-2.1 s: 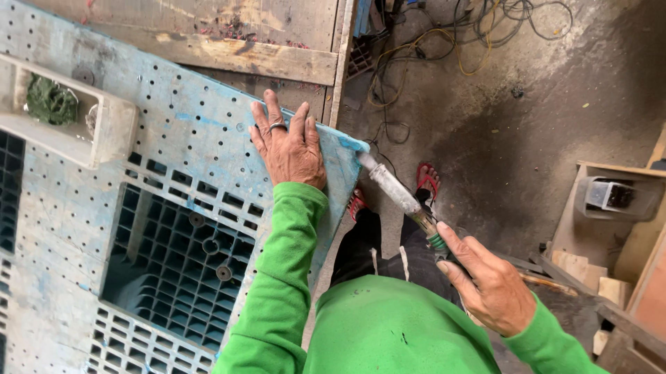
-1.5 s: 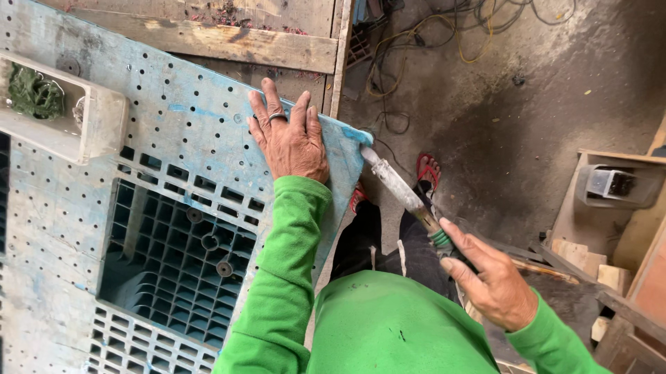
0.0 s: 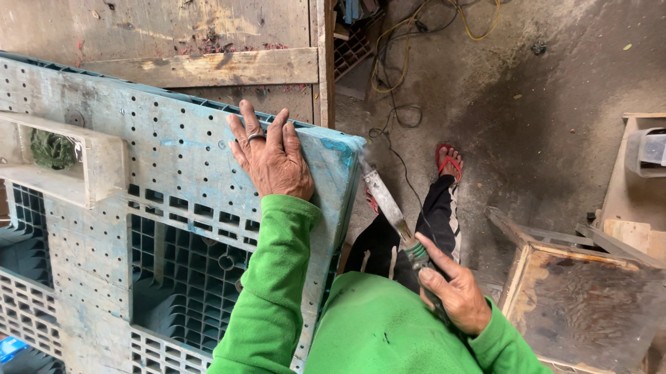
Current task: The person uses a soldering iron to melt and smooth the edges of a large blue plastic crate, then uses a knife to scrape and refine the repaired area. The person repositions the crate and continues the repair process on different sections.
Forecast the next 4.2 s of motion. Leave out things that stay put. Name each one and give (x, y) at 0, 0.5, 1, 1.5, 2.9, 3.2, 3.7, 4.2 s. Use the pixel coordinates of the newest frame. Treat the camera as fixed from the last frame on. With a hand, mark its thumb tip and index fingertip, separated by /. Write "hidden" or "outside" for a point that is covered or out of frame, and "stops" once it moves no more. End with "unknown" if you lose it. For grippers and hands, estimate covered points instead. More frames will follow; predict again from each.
soldering iron with green handle: (409, 241) (408, 248) (417, 235) (433, 220) (433, 207) (430, 207) (433, 201) (436, 211)
right hand: (423, 274)/(417, 238) (427, 283)/(418, 248) (436, 274)/(432, 233) (455, 258)/(445, 214) (473, 249)/(438, 196) (472, 251)/(434, 199) (469, 241)/(443, 191) (468, 249)/(444, 206)

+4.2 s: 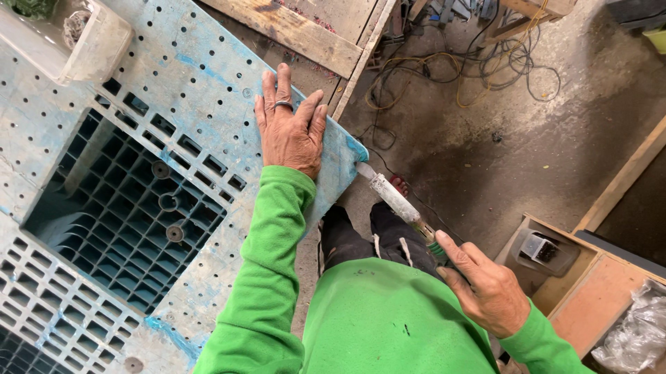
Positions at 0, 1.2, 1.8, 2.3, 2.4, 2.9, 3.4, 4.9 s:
soldering iron with green handle: (427, 233) (443, 226) (449, 199) (464, 204) (463, 193) (397, 173) (282, 206) outside
left hand: (325, 109)/(321, 95) (323, 111)/(320, 97) (322, 116)/(318, 99) (315, 126)/(287, 102) (314, 137)/(280, 120) (239, 226)/(226, 217) (272, 233)/(236, 223) (149, 150)/(104, 161)
right hand: (441, 275)/(439, 231) (465, 268)/(455, 220) (484, 236)/(465, 191) (487, 248)/(475, 192) (491, 242)/(480, 186) (441, 212)/(422, 152) (348, 210)/(327, 155) outside

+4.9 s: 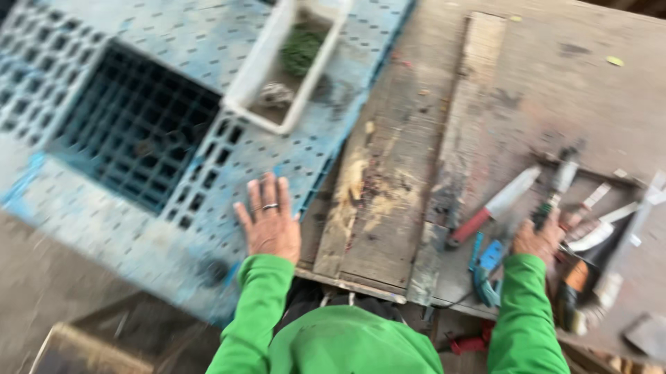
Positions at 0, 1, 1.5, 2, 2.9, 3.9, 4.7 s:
soldering iron with green handle: (555, 195) (547, 225) (616, 165) stops
large blue plastic pallet crate: (146, 104) (146, 104) (146, 104) (198, 104) (152, 128) (114, 156) (57, 132)
left hand: (298, 216)/(280, 179) (300, 239)/(309, 220) (306, 271)/(300, 250) (135, 314)/(125, 304) (214, 213)/(218, 224) (149, 267)/(153, 267) (180, 328)/(146, 299)
right hand: (527, 217)/(555, 203) (476, 248)/(516, 232) (309, 197)/(306, 190) (290, 203)/(283, 195) (337, 197)/(348, 185) (264, 288)/(263, 277) (309, 328)/(310, 314)

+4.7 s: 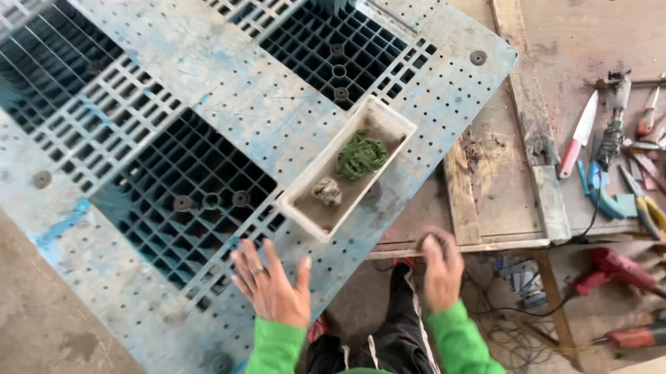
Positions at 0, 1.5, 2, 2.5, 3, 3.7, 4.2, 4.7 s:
large blue plastic pallet crate: (193, 83) outside outside stops
white plastic tub with rags: (349, 168) (349, 168) (349, 168) (349, 168) (301, 144) outside outside outside
left hand: (308, 266)/(269, 246) (240, 161)/(239, 129) (218, 153)/(226, 125) (217, 169)/(223, 147) (242, 204)/(217, 187) (254, 58)/(255, 55) outside outside
right hand: (427, 242)/(422, 233) (402, 56)/(419, 81) (391, 56)/(400, 75) (393, 69)/(403, 89) (380, 152)/(377, 141) (393, 68)/(391, 72) outside outside

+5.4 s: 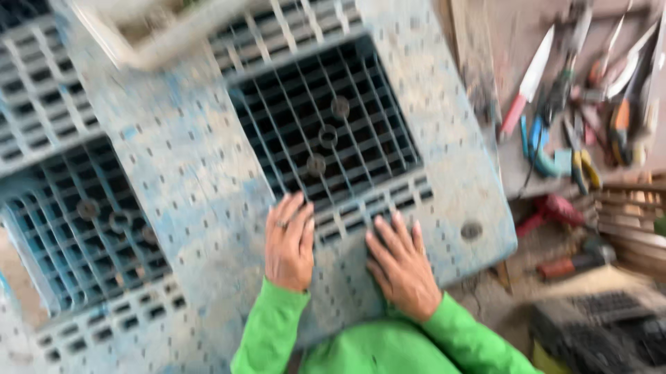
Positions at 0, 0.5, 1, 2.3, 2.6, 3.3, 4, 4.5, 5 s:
left hand: (307, 218)/(306, 202) (302, 222)/(300, 207) (302, 210)/(297, 198) (348, 298)/(322, 266) (351, 296)/(328, 261) (349, 287)/(332, 249) (217, 318)/(161, 287) (314, 317)/(251, 279) (411, 294)/(372, 237)
right hand: (371, 264)/(370, 234) (373, 260)/(369, 243) (370, 256)/(367, 241) (369, 274)/(360, 260) (370, 278)/(360, 260) (360, 277)/(360, 243) (348, 264)/(350, 234) (346, 269)/(339, 239) (441, 239)/(446, 200)

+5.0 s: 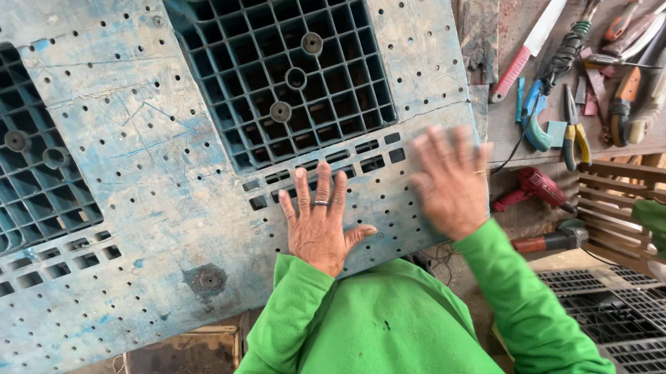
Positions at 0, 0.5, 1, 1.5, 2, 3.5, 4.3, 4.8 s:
large blue plastic pallet crate: (135, 93) (135, 93) (135, 93) (135, 93) (135, 93) (94, 167) (70, 39) outside
left hand: (375, 231)/(340, 173) (389, 220)/(356, 168) (388, 219)/(355, 170) (372, 210)/(362, 173) (288, 182)/(237, 143) (229, 328)/(236, 303) (264, 278)/(213, 268) (194, 242)/(195, 229)
right hand: (408, 177)/(416, 138) (396, 207)/(382, 177) (398, 192)/(386, 166) (388, 229)/(376, 193) (419, 144)/(448, 82) (403, 97)/(388, 95) (434, 108)/(428, 101) (427, 104)/(420, 109)

